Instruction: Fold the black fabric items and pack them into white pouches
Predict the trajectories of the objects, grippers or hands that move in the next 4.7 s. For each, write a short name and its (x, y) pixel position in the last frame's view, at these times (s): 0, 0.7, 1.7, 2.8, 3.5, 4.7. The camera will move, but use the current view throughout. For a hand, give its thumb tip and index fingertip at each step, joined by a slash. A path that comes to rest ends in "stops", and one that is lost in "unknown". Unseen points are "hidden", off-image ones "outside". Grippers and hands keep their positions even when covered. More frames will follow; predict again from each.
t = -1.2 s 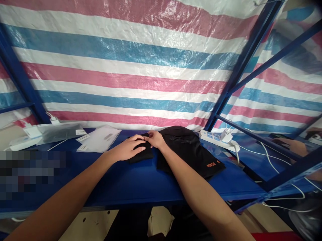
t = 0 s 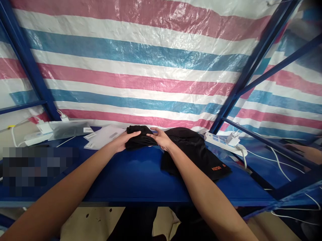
black fabric hood (first): (139, 137) (136, 134) (142, 137) (145, 141) (144, 140) (144, 136)
left hand: (141, 133)/(142, 132) (140, 132)/(139, 132) (139, 134)/(141, 135) (143, 147)/(147, 139) (142, 141)/(142, 138) (145, 139)/(142, 135)
right hand: (146, 134)/(149, 128) (146, 142)/(141, 141) (146, 140)/(144, 134) (149, 136)/(146, 137) (147, 140)/(149, 139) (150, 139)/(149, 132)

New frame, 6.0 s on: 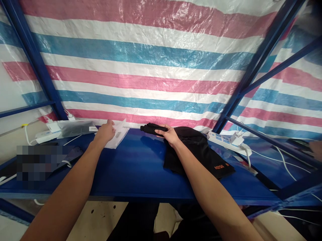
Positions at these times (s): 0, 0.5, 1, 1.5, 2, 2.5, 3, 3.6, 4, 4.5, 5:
black fabric hood (first): (153, 129) (148, 127) (142, 128) (141, 130) (141, 128) (144, 131) (145, 128) (147, 128) hidden hidden hidden
translucent white pouch (first): (117, 133) (128, 125) (137, 125) (137, 131) (135, 129) (139, 133) (141, 133) (146, 134) (145, 134) (147, 131) (143, 136)
left hand: (114, 130)/(115, 127) (129, 130)/(129, 119) (133, 134)/(142, 121) (142, 141)/(142, 121) (136, 133)/(140, 121) (142, 139)/(143, 125) (141, 132)/(143, 128) (144, 132)/(145, 127) (142, 134)/(146, 132) (138, 126)/(138, 130) unknown
right hand: (155, 131)/(158, 127) (152, 128)/(154, 124) (146, 135)/(139, 130) (146, 135)/(140, 129) (149, 132)/(142, 127) (144, 135)/(140, 130) (147, 132)/(142, 131) (153, 133)/(152, 127) (146, 135)/(144, 129) (159, 127)/(159, 127) (153, 133)/(154, 134)

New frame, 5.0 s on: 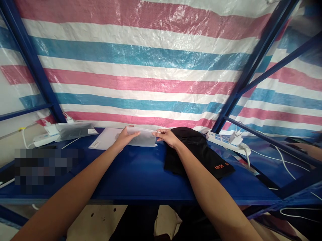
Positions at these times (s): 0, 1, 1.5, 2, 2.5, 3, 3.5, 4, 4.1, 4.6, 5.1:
translucent white pouch (first): (142, 137) (138, 131) (111, 108) (76, 131) stops
black fabric hood with orange logo: (199, 153) (199, 153) (199, 153) (199, 153) (199, 153) (199, 153) (188, 155) (141, 166) (140, 166) (142, 164) (141, 172)
right hand: (153, 135)/(153, 135) (149, 130)/(150, 131) (124, 108)/(129, 110) (89, 126)/(90, 125) (106, 125)/(106, 120) (174, 147)/(175, 143) (173, 133)/(173, 135) (152, 133)/(154, 135) (155, 133)/(159, 134) (157, 137)/(157, 132) (130, 138)/(132, 132)

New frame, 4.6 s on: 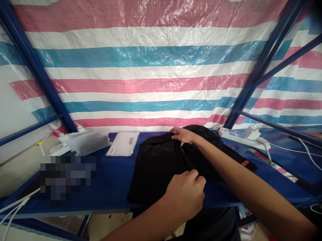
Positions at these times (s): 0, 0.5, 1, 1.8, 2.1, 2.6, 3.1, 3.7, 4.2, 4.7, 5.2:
black fabric hood with orange logo: (158, 167) (162, 178) (163, 175) (164, 178) (161, 157) (161, 156) (163, 155) (162, 151) (162, 150) (156, 149) (157, 150)
left hand: (199, 188)/(202, 185) (157, 199)/(155, 202) (171, 220)/(174, 185) (155, 201)/(157, 183) (156, 163)/(145, 139) (157, 147)/(153, 136) (167, 156)/(163, 145) (162, 162)/(162, 148) (160, 148)/(156, 137) (155, 146)/(152, 144) (160, 162)/(163, 149)
right hand: (169, 138)/(169, 133) (145, 143)/(144, 136) (150, 148)/(148, 143) (186, 201)/(171, 192) (171, 149)/(173, 155) (161, 147)/(165, 151) (167, 170)/(159, 148) (170, 154)/(167, 149) (166, 144)/(165, 143) (166, 165)/(158, 153) (169, 156)/(159, 152)

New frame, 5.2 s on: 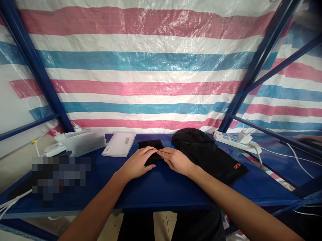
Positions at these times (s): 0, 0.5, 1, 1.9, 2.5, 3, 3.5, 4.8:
black fabric hood with orange logo: (152, 151) (153, 148) (154, 148) (157, 150) (155, 150) (159, 150) (159, 147) (156, 144)
left hand: (154, 163)/(158, 150) (153, 159)/(157, 159) (152, 154)/(153, 158) (152, 154)/(155, 155) (150, 146)/(149, 145) (155, 157)/(157, 149) (154, 154)/(155, 145) (147, 147)/(150, 136)
right hand: (164, 158)/(154, 153) (163, 151)/(156, 146) (162, 158)/(153, 150) (163, 154)/(162, 154) (162, 145)/(158, 146) (161, 153)/(157, 146) (157, 141)/(158, 141) (160, 149)/(156, 140)

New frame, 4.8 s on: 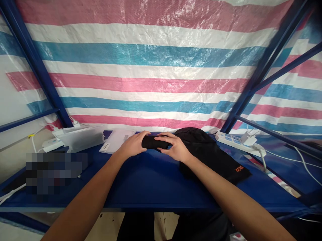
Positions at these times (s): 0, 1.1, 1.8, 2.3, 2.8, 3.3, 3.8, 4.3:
black fabric hood with orange logo: (155, 143) (162, 133) (157, 137) (159, 136) (162, 137) (161, 141) (159, 140) (160, 143)
translucent white pouch (second): (116, 141) (134, 133) (144, 139) (145, 139) (146, 138) (151, 141) (146, 142) (151, 145)
left hand: (146, 146)/(150, 135) (133, 134)/(136, 132) (144, 145)/(152, 128) (149, 147)/(151, 130) (149, 142)/(151, 130) (150, 140)/(156, 132) (150, 150)/(152, 132) (156, 151)/(156, 134)
right hand: (159, 148)/(155, 139) (167, 137)/(168, 129) (165, 145)/(155, 140) (167, 144)/(157, 139) (166, 139)/(166, 131) (167, 147)/(156, 142) (167, 146)/(159, 140) (162, 149)/(157, 140)

